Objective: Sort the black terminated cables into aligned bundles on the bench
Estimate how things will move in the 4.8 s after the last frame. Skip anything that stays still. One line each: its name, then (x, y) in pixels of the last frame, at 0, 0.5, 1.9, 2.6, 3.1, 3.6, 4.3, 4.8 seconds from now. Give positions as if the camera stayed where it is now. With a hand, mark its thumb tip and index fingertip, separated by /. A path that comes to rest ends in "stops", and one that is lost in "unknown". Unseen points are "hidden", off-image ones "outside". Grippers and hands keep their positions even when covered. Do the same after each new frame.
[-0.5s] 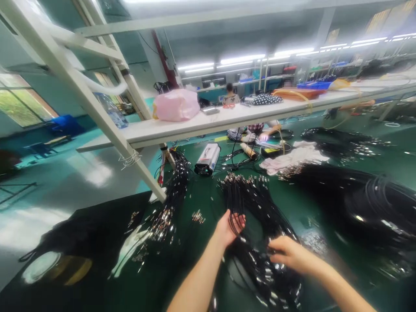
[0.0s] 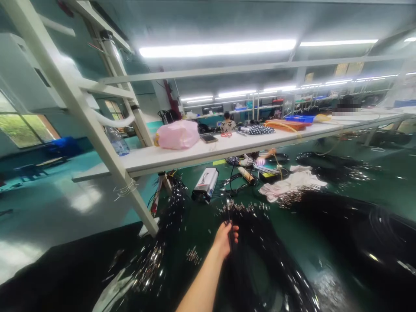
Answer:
bundle of black cables with metal terminals: (231, 238) (244, 258) (229, 294) (232, 284) (231, 281) (236, 283) (230, 284) outside
left hand: (232, 223)/(232, 222) (249, 255)/(255, 262) (233, 286)/(240, 299) (234, 279)/(242, 287) (235, 279)/(248, 288) (237, 277)/(251, 298) (235, 272)/(242, 284) (198, 262)/(202, 269)

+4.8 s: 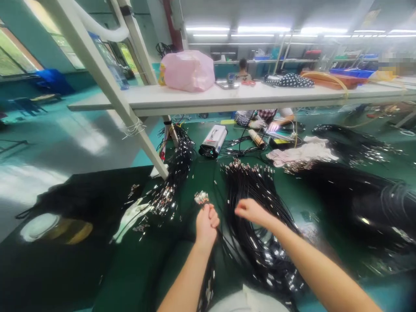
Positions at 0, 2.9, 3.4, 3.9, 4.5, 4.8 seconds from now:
bundle of black cables with metal terminals: (208, 238) outside (220, 291) (252, 203) (219, 185) (214, 179)
right hand: (235, 211)/(235, 213) (266, 238)/(263, 245) (243, 217)/(239, 221) (242, 208)/(237, 206) (223, 225)/(214, 225) (235, 199)/(228, 178)

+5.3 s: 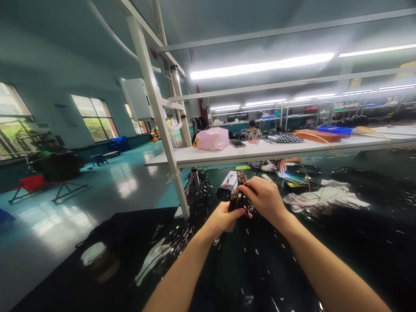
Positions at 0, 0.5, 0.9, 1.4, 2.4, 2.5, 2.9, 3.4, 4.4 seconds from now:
bundle of black cables with metal terminals: (239, 206) (241, 207) (225, 208) (228, 199) (199, 263) (199, 264) (201, 279) (210, 267) hidden
left hand: (246, 208)/(248, 214) (250, 209)/(250, 211) (234, 202)/(233, 207) (235, 203)/(235, 209) (198, 219)/(196, 222) (194, 229)/(190, 229) (183, 212)/(179, 214) (218, 245)/(217, 244) (262, 277)/(265, 271)
right hand: (242, 186)/(246, 193) (245, 184)/(251, 188) (247, 232)/(245, 233) (248, 234)/(244, 231) (200, 278)/(197, 279) (200, 281)/(198, 283) (206, 291)/(203, 287) (206, 311)/(205, 296) (273, 253)/(279, 260)

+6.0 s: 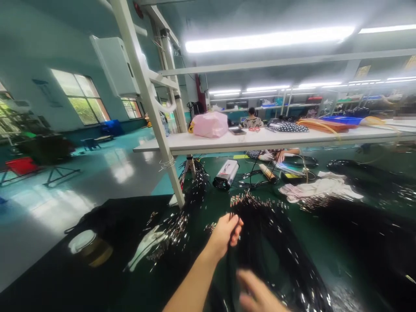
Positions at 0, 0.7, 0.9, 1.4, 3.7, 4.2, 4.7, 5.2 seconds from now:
bundle of black cables with metal terminals: (233, 247) (257, 237) (271, 233) (294, 243) hidden (275, 276) (194, 267) (204, 213)
left hand: (240, 215)/(242, 222) (264, 220)/(273, 231) (277, 231)/(279, 237) (297, 226)/(290, 237) unknown

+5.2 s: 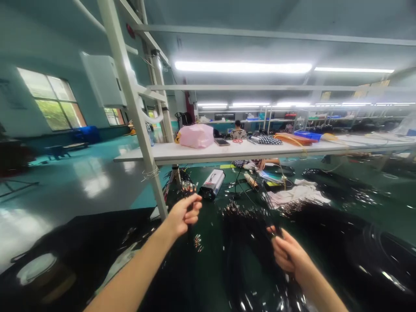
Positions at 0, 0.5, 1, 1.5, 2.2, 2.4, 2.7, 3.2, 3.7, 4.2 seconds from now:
bundle of black cables with metal terminals: (185, 221) (231, 227) (204, 234) (157, 279) (191, 302) (183, 298) (177, 284) (179, 276) (183, 278) (199, 297)
left hand: (197, 195)/(200, 198) (225, 198)/(230, 204) (198, 187)/(198, 192) (159, 194)/(148, 193) (211, 243)/(209, 247) (209, 237)/(208, 242) (195, 226)/(200, 232) (195, 225)/(200, 229) (198, 226)/(200, 233) (205, 249)/(206, 256)
right hand: (275, 237)/(267, 230) (242, 265)/(239, 250) unknown

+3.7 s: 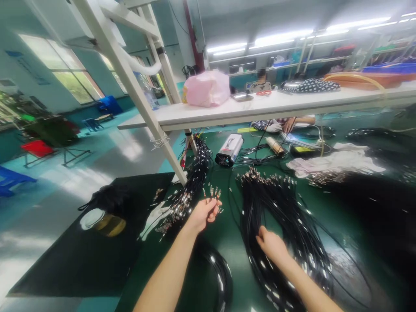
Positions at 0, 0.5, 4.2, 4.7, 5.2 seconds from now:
bundle of black cables with metal terminals: (205, 247) (222, 266) hidden hidden outside
single black cable: (344, 251) (344, 251) (353, 264) (350, 262) (325, 245)
left hand: (217, 199)/(220, 205) (226, 222)/(228, 228) unknown
right hand: (260, 236)/(260, 236) (269, 238)/(267, 237) (301, 248)/(295, 238) (295, 248)/(295, 245) (324, 250)/(321, 243)

